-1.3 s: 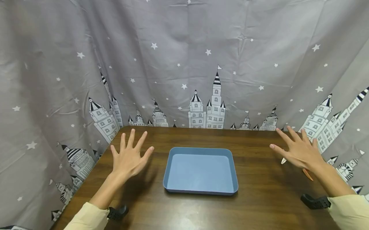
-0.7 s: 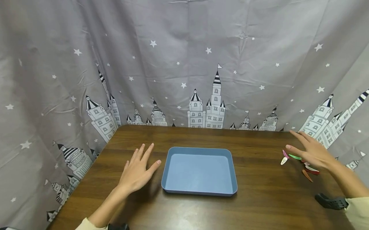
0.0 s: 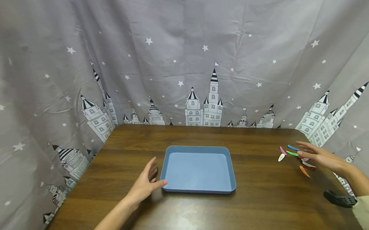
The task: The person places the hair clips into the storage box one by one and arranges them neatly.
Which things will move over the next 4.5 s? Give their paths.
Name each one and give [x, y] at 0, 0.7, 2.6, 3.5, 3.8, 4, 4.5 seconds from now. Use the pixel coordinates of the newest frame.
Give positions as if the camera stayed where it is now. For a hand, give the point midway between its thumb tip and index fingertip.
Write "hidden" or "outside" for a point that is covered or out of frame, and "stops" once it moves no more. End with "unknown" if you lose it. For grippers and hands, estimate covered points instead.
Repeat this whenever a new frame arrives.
white hair clip: [309, 165] [309, 165] [307, 164] [306, 160] [299, 157] [294, 155] [280, 152]
left hand: [155, 168] [160, 173] stops
right hand: [289, 147] [297, 159] [301, 164] [300, 162] [292, 159] [287, 157] [273, 153]

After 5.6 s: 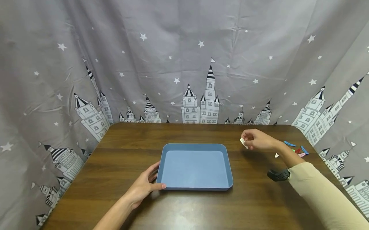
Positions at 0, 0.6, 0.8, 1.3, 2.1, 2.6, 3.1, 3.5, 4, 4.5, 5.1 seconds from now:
white hair clip: [244, 143] [228, 143] [222, 143] [210, 145] [186, 150] [175, 159] [169, 163] [167, 165] stops
right hand: [236, 143] [220, 142] [215, 142] [203, 144] [180, 147] [169, 156] [162, 160] [161, 161] [160, 162] [160, 162] [166, 158]

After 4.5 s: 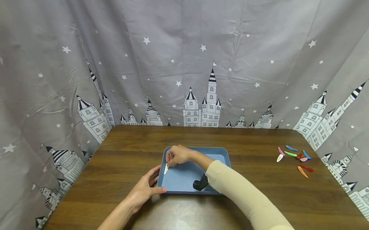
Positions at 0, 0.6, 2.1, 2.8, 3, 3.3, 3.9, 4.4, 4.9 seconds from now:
right hand: [161, 164] [167, 160] [198, 150] [215, 148] [219, 147] [227, 146] [244, 145] [257, 145] [273, 149]

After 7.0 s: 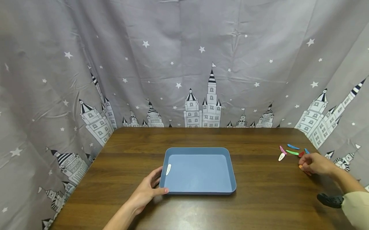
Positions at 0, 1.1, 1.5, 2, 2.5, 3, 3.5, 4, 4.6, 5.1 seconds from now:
orange hair clip: [303, 169] [285, 161] [274, 158] [262, 157] [257, 156] [252, 156] [246, 154] [242, 155] [235, 154] [229, 156]
right hand: [294, 167] [273, 157] [263, 154] [251, 153] [246, 152] [240, 152] [235, 151] [231, 150] [225, 151] [218, 152]

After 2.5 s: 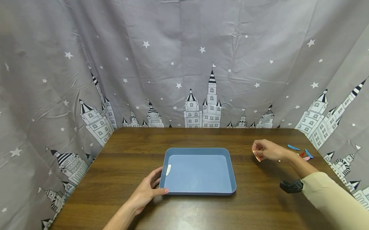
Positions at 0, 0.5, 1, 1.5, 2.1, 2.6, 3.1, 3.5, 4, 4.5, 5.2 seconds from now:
orange hair clip: [257, 157] [252, 156] [246, 155] [242, 155] [235, 155] [229, 156] [221, 157] [212, 157] [201, 158] [191, 160] [177, 167]
right hand: [247, 153] [241, 152] [235, 151] [231, 151] [225, 151] [218, 152] [210, 153] [202, 153] [192, 153] [183, 156] [169, 162]

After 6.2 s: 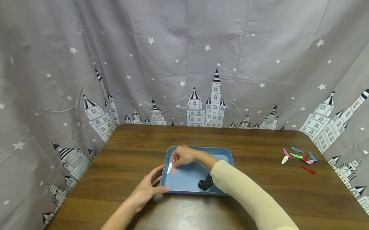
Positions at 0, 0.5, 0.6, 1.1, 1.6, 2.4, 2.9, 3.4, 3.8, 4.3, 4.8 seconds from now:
right hand: [168, 165] [168, 165] [168, 164] [172, 161] [179, 158] [193, 156] [199, 154] [209, 152] [218, 153] [228, 152] [239, 148]

